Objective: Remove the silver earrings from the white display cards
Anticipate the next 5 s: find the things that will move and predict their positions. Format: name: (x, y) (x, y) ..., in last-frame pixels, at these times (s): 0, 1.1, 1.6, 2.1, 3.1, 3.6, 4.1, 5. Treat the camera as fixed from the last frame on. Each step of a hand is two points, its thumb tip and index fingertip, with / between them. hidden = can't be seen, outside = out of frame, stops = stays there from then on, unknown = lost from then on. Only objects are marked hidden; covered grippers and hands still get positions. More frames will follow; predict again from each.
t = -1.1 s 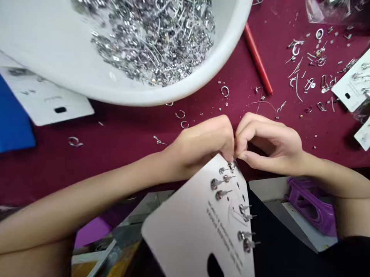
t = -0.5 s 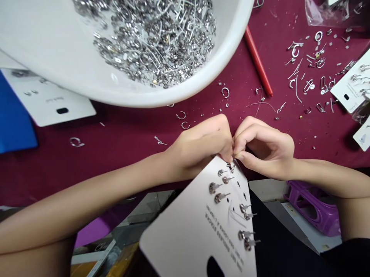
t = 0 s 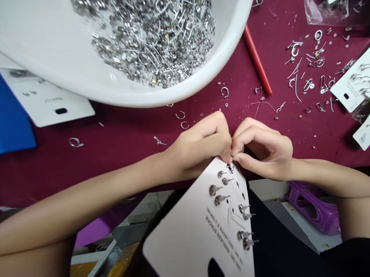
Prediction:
white earring display card: (205, 229) (232, 216) (277, 99) hidden hidden (330, 102) (324, 91) (307, 86)
right hand: (231, 157)/(234, 158) (234, 150)/(238, 155) (280, 143)/(286, 99) outside/(368, 8) unknown

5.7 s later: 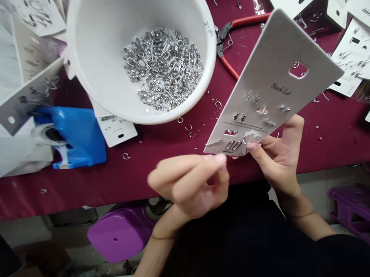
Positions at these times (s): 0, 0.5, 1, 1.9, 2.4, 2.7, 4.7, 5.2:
white earring display card: (271, 91) (282, 101) (337, 111) outside outside outside hidden (265, 162)
small silver earring piece: hidden hidden hidden hidden hidden (305, 92) (228, 172) (227, 169)
left hand: (229, 156)/(234, 152) (227, 150)/(229, 143) (239, 150)/(243, 131) (307, 77)/(306, 88) (308, 76)/(311, 80) (317, 88)/(299, 92) (228, 172)/(227, 176) (228, 176)/(227, 175)
right hand: (246, 142)/(266, 120) (249, 142)/(258, 112) (289, 142)/(290, 131) outside outside outside unknown

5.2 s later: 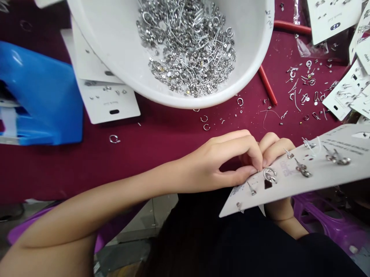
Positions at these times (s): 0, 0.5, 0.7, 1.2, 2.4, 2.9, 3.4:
white earring display card: (306, 168) (282, 131) (288, 139) (319, 124) (317, 118) hidden hidden
small silver earring piece: (258, 170) (254, 164) (253, 162) (248, 154) hidden (248, 142) (257, 162)
left hand: (259, 176)/(258, 175) (257, 169)/(248, 160) (258, 166)/(251, 162) (251, 154)/(250, 159) (252, 147)/(247, 151) (244, 140)/(247, 142) (257, 160)/(253, 160)
right hand: (267, 176)/(260, 170) (246, 184)/(263, 147) (247, 172)/(258, 153) (262, 152)/(291, 131) (247, 154)/(261, 144) unknown

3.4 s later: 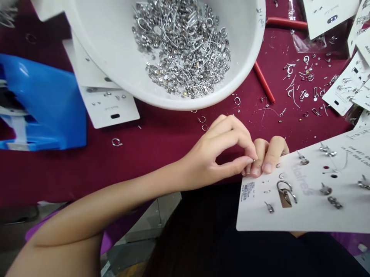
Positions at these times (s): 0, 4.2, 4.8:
small silver earring piece: (254, 160) (253, 166) (254, 170)
left hand: (254, 158)/(250, 159) (255, 166)/(250, 169) (253, 168)/(251, 171)

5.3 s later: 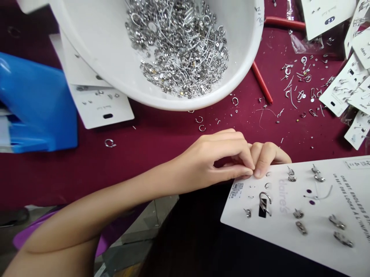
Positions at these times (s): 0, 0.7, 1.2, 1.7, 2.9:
white earring display card: (302, 206) (304, 213) (301, 211) hidden outside
left hand: (251, 168)/(247, 173) (254, 173)/(251, 177) (255, 171)/(253, 180) (239, 131)/(245, 139) (242, 134)/(244, 139)

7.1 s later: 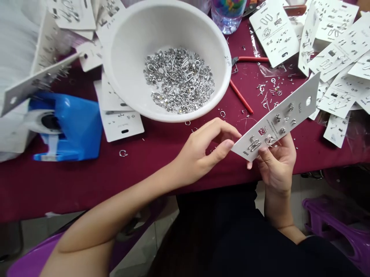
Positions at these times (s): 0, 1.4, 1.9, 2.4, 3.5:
white earring display card: (279, 119) hidden outside stops
white earring display card: (39, 83) (39, 83) (21, 72) hidden (276, 62)
left hand: (241, 143)/(239, 141) (231, 150)/(238, 146) (21, 86)/(1, 73) unknown

